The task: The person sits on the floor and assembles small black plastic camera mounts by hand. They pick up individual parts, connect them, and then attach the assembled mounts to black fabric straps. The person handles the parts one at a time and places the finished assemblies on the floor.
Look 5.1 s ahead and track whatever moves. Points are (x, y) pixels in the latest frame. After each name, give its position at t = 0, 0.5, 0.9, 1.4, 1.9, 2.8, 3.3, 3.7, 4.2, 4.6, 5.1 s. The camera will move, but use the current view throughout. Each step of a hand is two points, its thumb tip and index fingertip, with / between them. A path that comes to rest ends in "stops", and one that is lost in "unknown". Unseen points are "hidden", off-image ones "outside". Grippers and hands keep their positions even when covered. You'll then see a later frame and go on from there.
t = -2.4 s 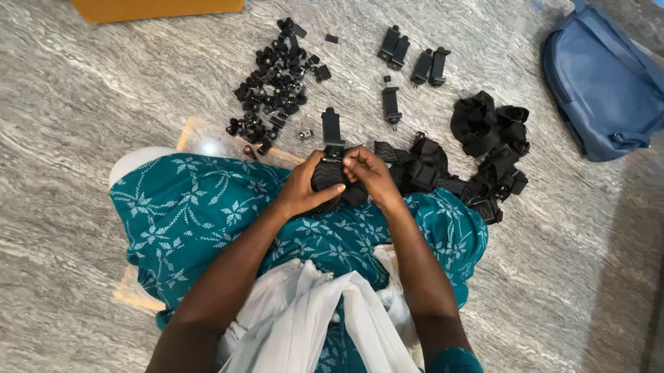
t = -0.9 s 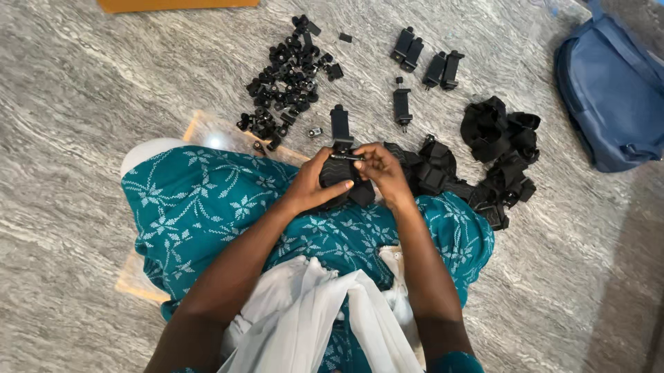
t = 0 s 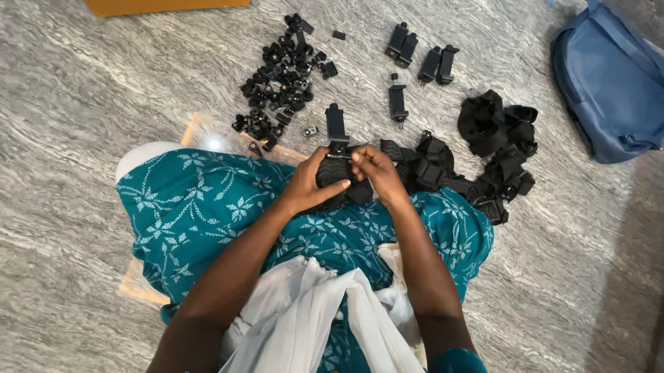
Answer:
right hand: (355, 155)/(351, 159) (356, 157)/(354, 160) (361, 152)/(354, 163) (366, 158)/(363, 153) (363, 160)/(361, 153) stops

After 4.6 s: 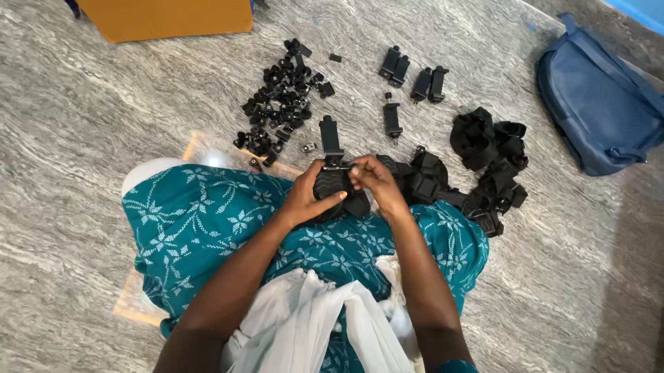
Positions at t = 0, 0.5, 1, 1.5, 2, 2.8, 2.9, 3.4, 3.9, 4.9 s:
left hand: (344, 195)/(334, 167) (344, 196)/(334, 167) (343, 194)/(334, 166) (337, 191)/(331, 169) (330, 174)/(329, 168) stops

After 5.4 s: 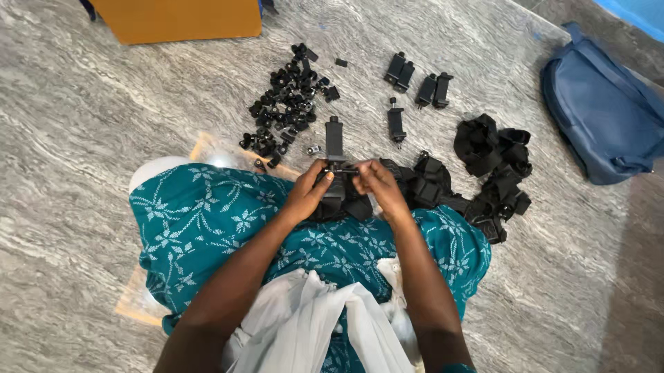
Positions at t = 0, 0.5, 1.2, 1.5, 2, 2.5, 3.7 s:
black head strap with phone clamp mount: (335, 180) (335, 180) (334, 180) (333, 179) (333, 175) (337, 174) (345, 166)
black thumb screw: (349, 171) (347, 172) (348, 176) (345, 173) (347, 169) (350, 161) (359, 154)
left hand: (331, 174)/(332, 166) (331, 175)/(331, 170) (332, 178)/(330, 167) (329, 176)/(331, 168) (331, 172)/(332, 163) (336, 164)/(335, 155) (344, 153)/(342, 149)
right hand: (363, 167)/(356, 169) (360, 174)/(358, 167) (343, 182)/(343, 177) (354, 168)/(349, 181) (356, 163)/(349, 174) (364, 163)/(356, 163) (369, 150)/(363, 163)

